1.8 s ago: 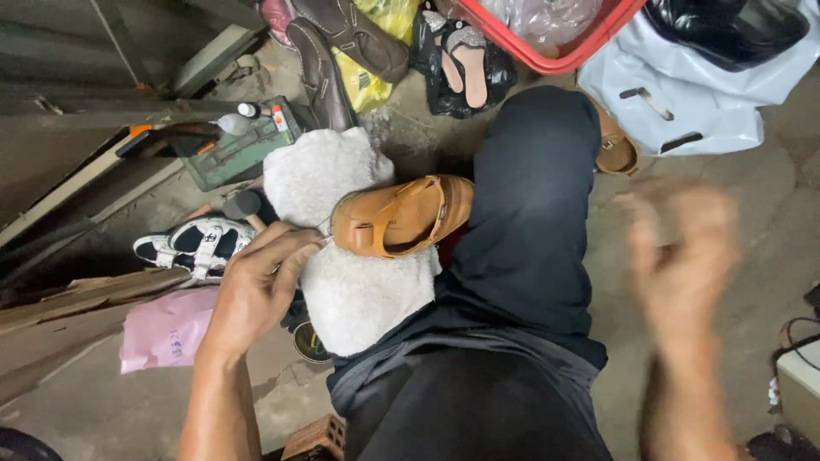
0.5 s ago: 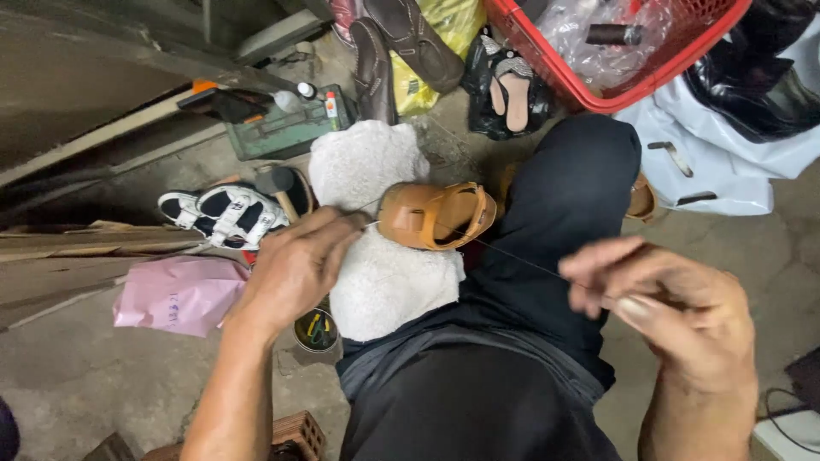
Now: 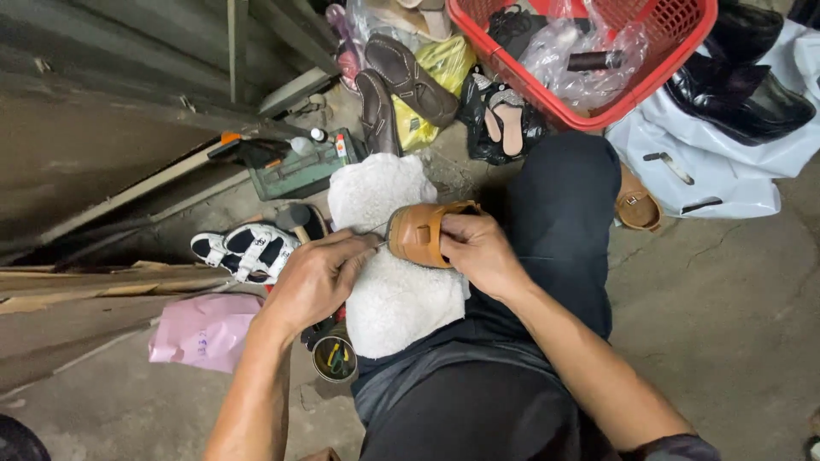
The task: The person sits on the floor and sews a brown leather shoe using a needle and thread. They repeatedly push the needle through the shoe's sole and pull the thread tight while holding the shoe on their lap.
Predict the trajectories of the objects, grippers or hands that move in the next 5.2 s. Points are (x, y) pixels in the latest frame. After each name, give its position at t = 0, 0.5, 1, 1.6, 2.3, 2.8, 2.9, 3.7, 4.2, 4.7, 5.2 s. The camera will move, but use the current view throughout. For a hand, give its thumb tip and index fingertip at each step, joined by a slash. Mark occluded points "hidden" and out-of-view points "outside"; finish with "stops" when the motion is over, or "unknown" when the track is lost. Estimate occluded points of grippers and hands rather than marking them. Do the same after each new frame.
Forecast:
tan leather shoe: (429, 234) (432, 237) (446, 228) (450, 232) (467, 240) (465, 244) (465, 244) (460, 251) (460, 247) (481, 241) (481, 241)
sewing awl needle: (375, 245) (384, 236) (349, 237) (304, 237) (384, 256) (384, 255) (379, 254) (368, 282) (359, 303) (229, 391) (322, 315)
dark sewing thread: (372, 229) hidden hidden (390, 227) (417, 235) (413, 230) (410, 230) (408, 244) (406, 246) (407, 260) (427, 247)
left hand: (368, 252)/(379, 253) (360, 253)/(376, 259) (392, 239)/(399, 237) (349, 239)/(287, 254) (426, 277)/(392, 261) (430, 275)/(392, 258) (425, 272)/(390, 258) (400, 283)/(412, 278) (396, 289)/(379, 313) (272, 344)/(267, 369) (401, 359)/(381, 363)
right hand: (425, 233)/(416, 228) (415, 242)/(413, 241) (468, 225)/(455, 219) (471, 237)/(457, 227) (518, 251)/(530, 262) (440, 262)/(438, 238) (435, 255)/(434, 245) (442, 272)/(436, 223) (434, 271)/(431, 221) (488, 298)/(501, 250) (627, 204)/(642, 225)

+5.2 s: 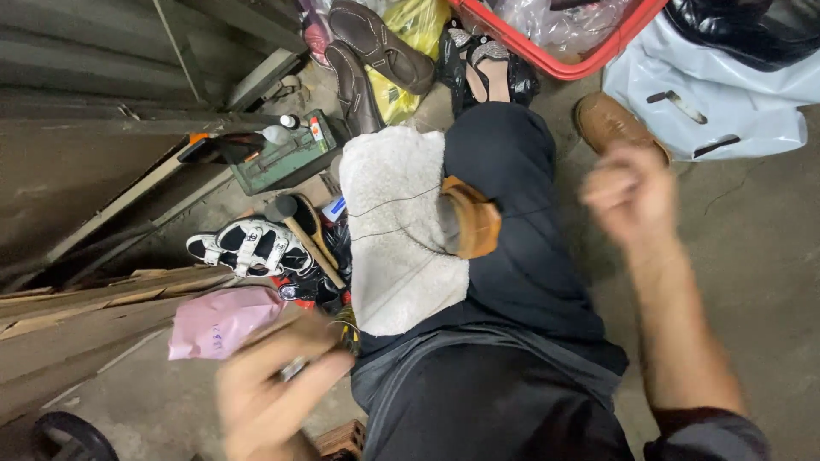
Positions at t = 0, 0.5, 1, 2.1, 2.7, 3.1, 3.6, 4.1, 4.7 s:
tan leather shoe: (468, 220) (468, 220) (446, 213) (463, 207) stops
sewing awl needle: (281, 316) (354, 248) (384, 256) hidden (388, 211) (411, 226) (441, 247) (473, 268) (365, 248)
dark sewing thread: (397, 230) (390, 214) (379, 207) (384, 223) (383, 225) (382, 227) (380, 229) (394, 239) (396, 211)
left hand: (356, 359)/(342, 361) (400, 254)/(382, 271) (408, 236)/(413, 229) (209, 326)/(216, 334) (424, 211)/(397, 172) (452, 199)/(422, 212) (447, 204)/(464, 211) (473, 243)/(490, 211) (380, 240)/(373, 220)
right hand: (624, 158)/(642, 180) (642, 214)/(659, 200) (456, 242)/(466, 247) (487, 204)/(507, 205) (583, 150)/(562, 193) (633, 152)/(634, 178) (612, 186)/(618, 208) (611, 188)/(617, 208) (499, 242)/(508, 203)

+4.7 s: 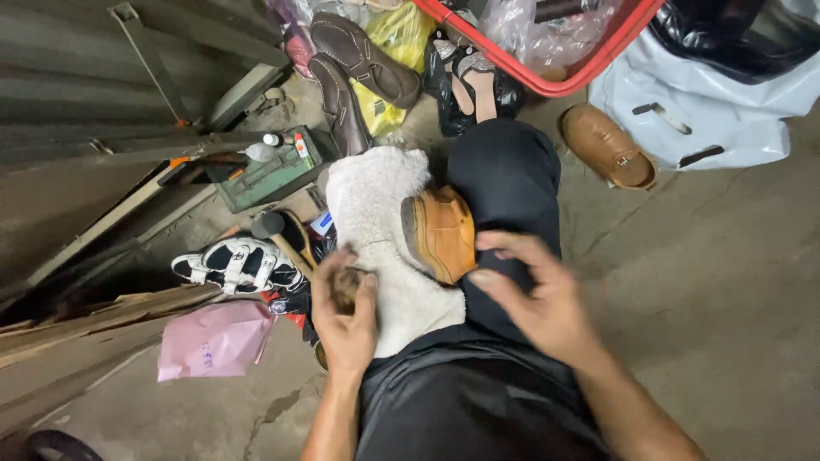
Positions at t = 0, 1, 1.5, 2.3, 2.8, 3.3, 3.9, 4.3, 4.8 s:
tan leather shoe: (439, 234) (432, 238) (425, 230) (421, 226) (423, 231) (426, 225) (395, 244) (392, 252) (389, 257)
sewing awl needle: (347, 287) (363, 269) (365, 251) (370, 242) (389, 231) (401, 221) (329, 250) (316, 259) (317, 266)
dark sewing thread: (378, 246) (352, 237) (352, 237) (352, 237) hidden hidden (336, 258) (314, 280) (294, 297)
left hand: (363, 277)/(354, 257) (337, 301)/(349, 271) (337, 284)/(353, 254) (325, 303)/(360, 248) (328, 288)/(386, 227) (354, 266)/(402, 215) (306, 268)/(328, 248) (302, 265)/(322, 258) (301, 276)/(315, 279)
right hand: (482, 277)/(490, 237) (423, 259)/(420, 246) (410, 250)/(408, 229) (407, 246)/(406, 226) (408, 250)/(411, 235) (412, 243)/(411, 231) (556, 226)/(569, 230) (461, 260)/(449, 255) (464, 293)/(453, 294)

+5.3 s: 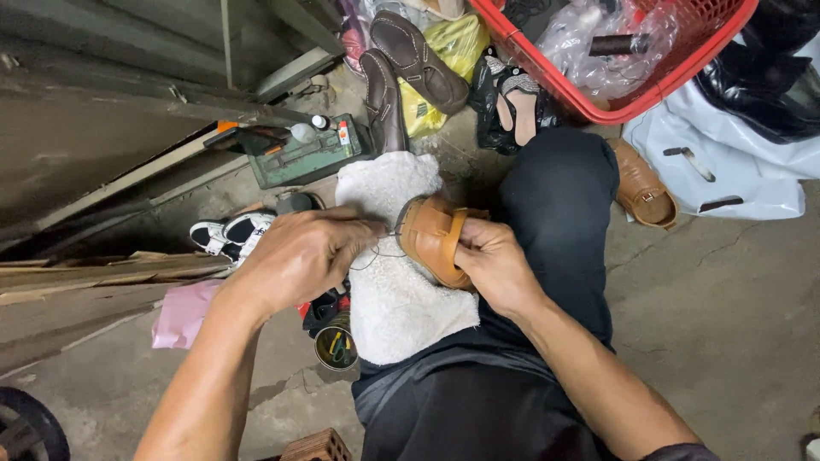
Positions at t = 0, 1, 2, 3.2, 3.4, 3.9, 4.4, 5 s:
tan leather shoe: (438, 239) (467, 228) (475, 231) (455, 220) (462, 223) (486, 226) stops
sewing awl needle: (382, 234) (415, 216) (354, 241) (377, 248) (401, 243) (427, 238) (439, 245) (130, 341)
dark sewing thread: (368, 254) (423, 236) (406, 235) (408, 231) (417, 225) (442, 207) (447, 203) (394, 223)
left hand: (368, 241)/(379, 252) (422, 221)/(386, 230) (384, 258)/(384, 210) (394, 236)/(384, 266) (419, 234)/(411, 232) (437, 216)/(451, 202) (437, 220)/(428, 182) (171, 317)/(162, 295)
right hand: (428, 234)/(422, 235) (486, 224)/(485, 237) (544, 237)/(558, 201) (425, 230)/(429, 188) (436, 240)/(441, 185) (460, 233)/(473, 172) (456, 229)/(467, 172) (471, 262)/(503, 169)

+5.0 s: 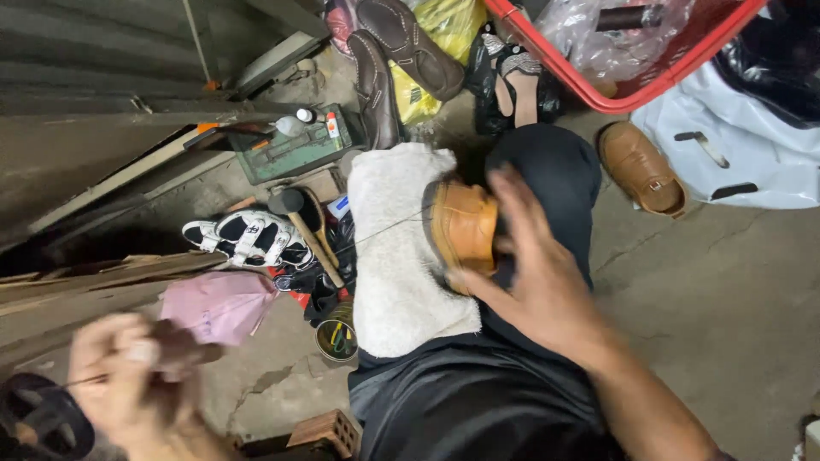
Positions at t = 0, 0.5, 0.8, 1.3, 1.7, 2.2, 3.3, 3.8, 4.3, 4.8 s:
sewing awl needle: (109, 375) hidden hidden hidden (459, 279) (371, 263) (404, 236) (412, 233) (437, 219) (432, 220)
dark sewing thread: (382, 232) (390, 254) (439, 241) (419, 236) (391, 253) (403, 249) (400, 218) stops
left hand: (150, 347)/(140, 323) (309, 273)/(288, 243) (426, 268)/(434, 249) (439, 251)/(444, 258) (492, 249)/(463, 286) (397, 258)/(381, 238) (377, 273)/(392, 244) (368, 285)/(401, 245) (365, 271)/(442, 223) (372, 237)/(429, 215)
right hand: (459, 279)/(492, 180) (608, 189)/(588, 212) (665, 159)/(659, 175) (660, 176)/(656, 189) (653, 190)/(650, 202) (562, 268)/(560, 249) (447, 246)/(445, 220) (448, 254)/(451, 229) (459, 248)/(457, 229) (460, 249)/(465, 228)

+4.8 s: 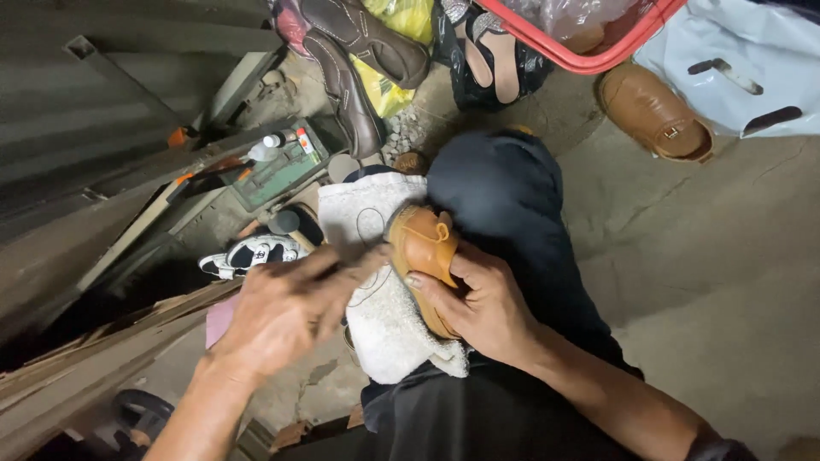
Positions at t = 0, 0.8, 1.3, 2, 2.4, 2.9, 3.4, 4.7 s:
tan leather shoe: (424, 260) (388, 312) (390, 303) (400, 284) (390, 288) (394, 281) (402, 281) (407, 280)
sewing awl needle: (383, 252) (320, 303) (322, 301) (345, 262) (334, 274) (337, 275) (343, 279) (356, 267)
dark sewing thread: (370, 241) (331, 281) (346, 265) (354, 260) (347, 269) (351, 269) (353, 275) (357, 269)
left hand: (325, 282)/(377, 250) (305, 330)/(314, 306) (307, 317)/(327, 310) (318, 287)/(350, 275) (310, 269)/(345, 269) (358, 287)/(318, 304) (327, 299)/(337, 286) (291, 299)/(340, 280)
right hand: (415, 280)/(419, 256) (497, 362)/(498, 362) (400, 279)/(395, 303) (397, 265)/(387, 264) (398, 275)/(395, 289) (403, 273)/(404, 290) (418, 284)/(435, 302) (417, 277)/(398, 270)

